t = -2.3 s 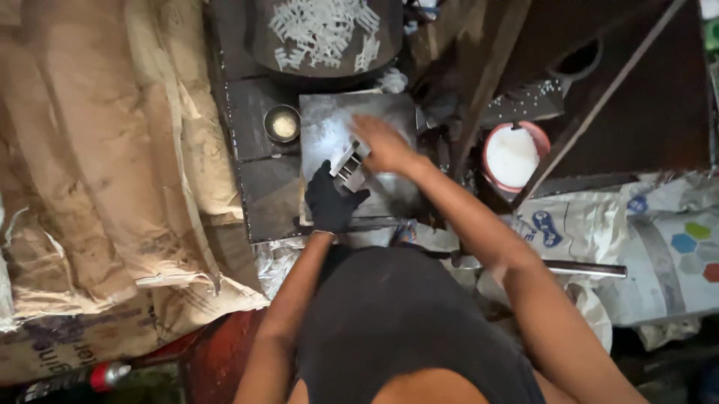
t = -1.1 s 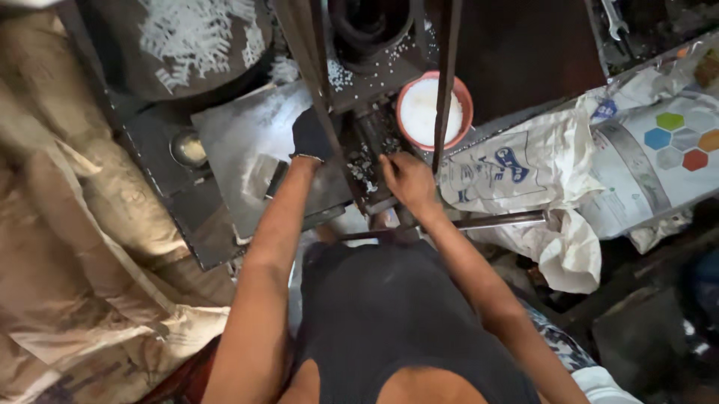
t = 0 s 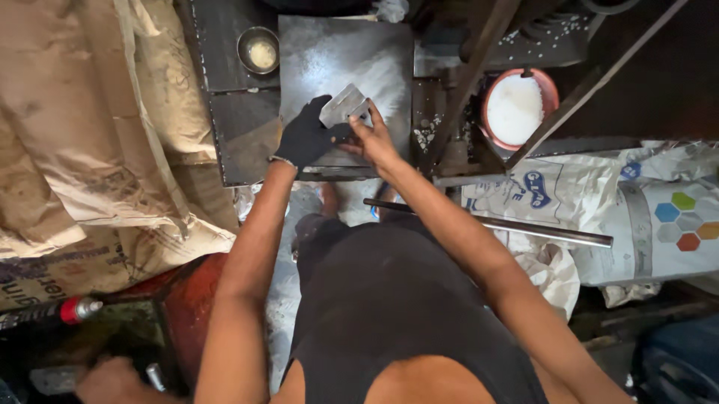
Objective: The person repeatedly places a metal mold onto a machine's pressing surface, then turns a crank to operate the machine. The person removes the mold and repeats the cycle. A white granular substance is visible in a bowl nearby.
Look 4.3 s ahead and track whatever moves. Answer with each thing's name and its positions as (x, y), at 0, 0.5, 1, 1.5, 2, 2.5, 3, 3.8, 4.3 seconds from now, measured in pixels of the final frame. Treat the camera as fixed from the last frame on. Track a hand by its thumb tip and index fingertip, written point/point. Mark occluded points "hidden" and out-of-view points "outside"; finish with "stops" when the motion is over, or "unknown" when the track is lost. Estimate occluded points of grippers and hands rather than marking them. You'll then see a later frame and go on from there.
metal mold block with pins: (342, 104) (375, 88) (435, 50) hidden hidden hidden hidden (444, 70) (444, 70)
steel crank bar: (485, 222) (485, 222) (485, 222) (485, 222) (479, 208) (452, 209) (457, 210) (485, 208) (458, 216)
left hand: (343, 128)/(325, 98) (374, 119)/(362, 81) (432, 70)/(416, 44) (451, 67)/(442, 41) (368, 105)/(371, 101) (374, 161)/(381, 156) (386, 213)/(382, 209) (459, 132)/(455, 124) (465, 132)/(470, 135)
right hand: (353, 119)/(368, 102) (479, 141)/(483, 138) (480, 130)/(483, 134) (484, 127)/(484, 135) (498, 205)/(504, 203) (472, 183)/(446, 185) (579, 190)/(568, 186) (613, 173)/(597, 171) outside

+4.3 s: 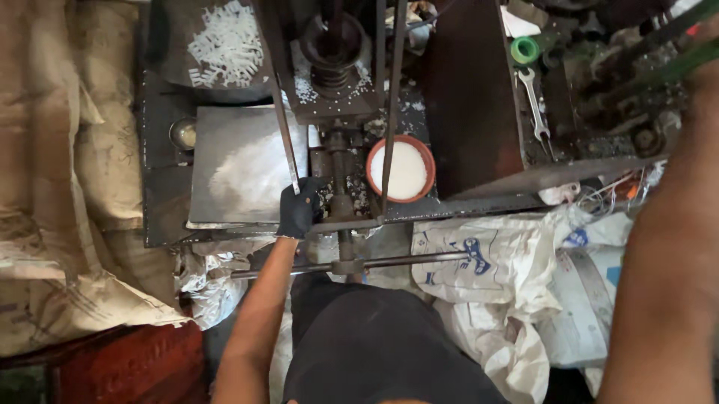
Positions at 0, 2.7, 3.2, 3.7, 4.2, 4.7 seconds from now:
steel crank bar: (351, 266) (351, 266) (361, 264) (380, 270) (344, 263) (381, 277)
left hand: (315, 181)/(322, 185) (302, 196)/(303, 190) (279, 282)/(265, 272) (286, 278)/(275, 265) (302, 281)/(297, 279) (246, 194)/(253, 197)

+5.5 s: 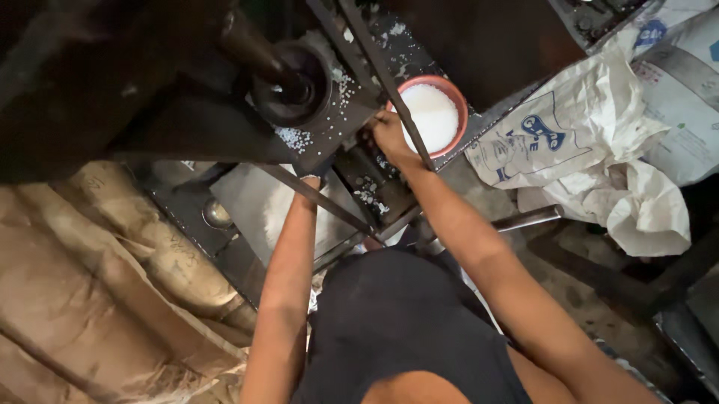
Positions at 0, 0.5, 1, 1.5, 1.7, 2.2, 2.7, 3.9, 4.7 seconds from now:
metal mold block with pins: hidden (300, 156) (271, 216) (271, 216) (271, 216) (271, 216) hidden (308, 207) (265, 219)
flat metal mold plate: hidden hidden hidden (301, 226) (308, 228) (307, 172) hidden hidden hidden
left hand: (325, 151)/(308, 140) (308, 180)/(282, 169) (265, 248)/(260, 241) (290, 274)/(279, 258) (317, 252)/(298, 233) (314, 183)/(308, 174) (319, 143)/(312, 137) (325, 225)/(293, 187) (263, 224)/(244, 200)
right hand: (369, 119)/(364, 125) (387, 125)/(383, 117) (289, 248)/(288, 202) (300, 245)/(305, 199) (304, 211)/(320, 181) (338, 228)/(337, 221) (370, 184)/(372, 180) (376, 183)/(379, 178) (320, 240)/(320, 232)

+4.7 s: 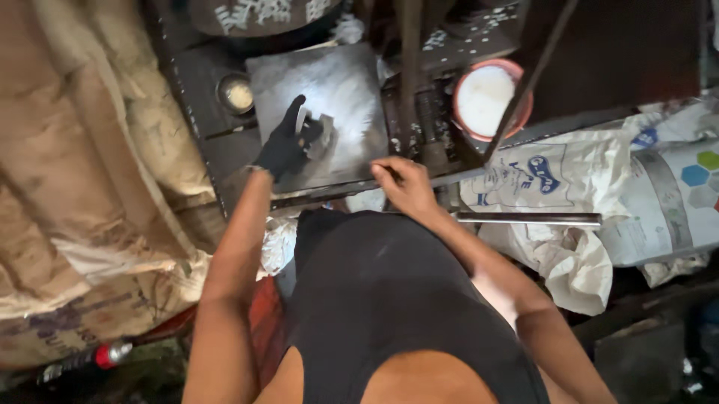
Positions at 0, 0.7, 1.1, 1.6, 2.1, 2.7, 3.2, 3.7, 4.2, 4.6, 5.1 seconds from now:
metal mold block with pins: (315, 129) (317, 129) (313, 130) (301, 140) (325, 133) (317, 133) (317, 133) (307, 127) (333, 107) (375, 69) (371, 68)
flat metal mold plate: hidden hidden hidden hidden hidden hidden (348, 140) (322, 142) hidden hidden hidden
left hand: (316, 131)/(303, 99) (294, 109)/(303, 109) (283, 154)/(274, 131) (320, 157)/(281, 132) (324, 160)/(318, 163) (400, 85)/(393, 78) (342, 162)/(334, 150) (301, 145)/(287, 126) (335, 133)/(319, 100) (378, 89)/(359, 54) (375, 90)/(350, 53)
right hand: (378, 171)/(378, 164) (343, 151)/(339, 155) (362, 145)/(356, 147) (324, 128)/(291, 107) (345, 164)/(344, 157) (450, 137)/(454, 137) (379, 169)/(381, 156) (319, 140)/(334, 120) (429, 147)/(431, 142) (441, 138)/(443, 137) (434, 138)/(437, 136)

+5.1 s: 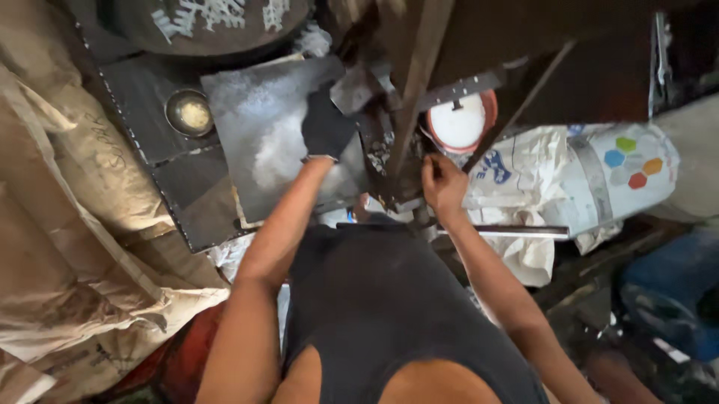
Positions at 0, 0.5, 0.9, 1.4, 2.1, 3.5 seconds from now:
metal mold block with pins: (354, 89) (362, 90) (364, 81) (376, 79) (393, 93) (393, 93)
steel crank bar: (455, 230) (455, 230) (455, 230) (455, 230) (453, 216) (416, 218)
left hand: (362, 114)/(333, 77) (363, 113)/(343, 72) (368, 101)/(338, 67) (382, 89)/(373, 74) (318, 188)/(321, 187) (349, 247)/(323, 255)
right hand: (429, 159)/(430, 156) (426, 160)/(428, 158) (427, 159)/(429, 157) (429, 158)/(430, 155) (483, 220)/(488, 209) (538, 158)/(513, 160)

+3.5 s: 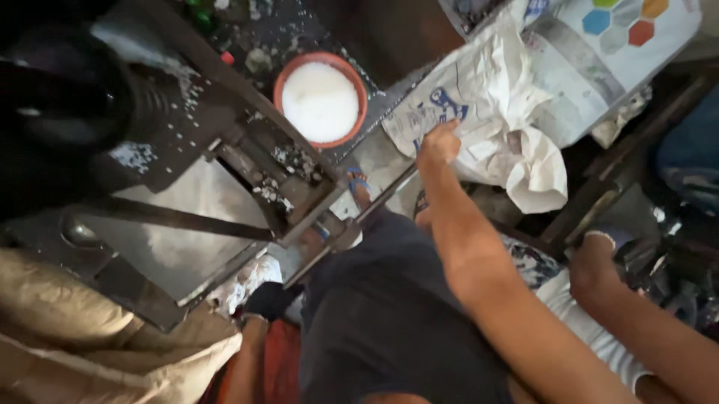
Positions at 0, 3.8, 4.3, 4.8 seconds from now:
left hand: (300, 284)/(283, 299) (251, 196)/(261, 190) (256, 195)/(271, 193) (269, 181)/(279, 182)
right hand: (450, 109)/(427, 122) outside unknown

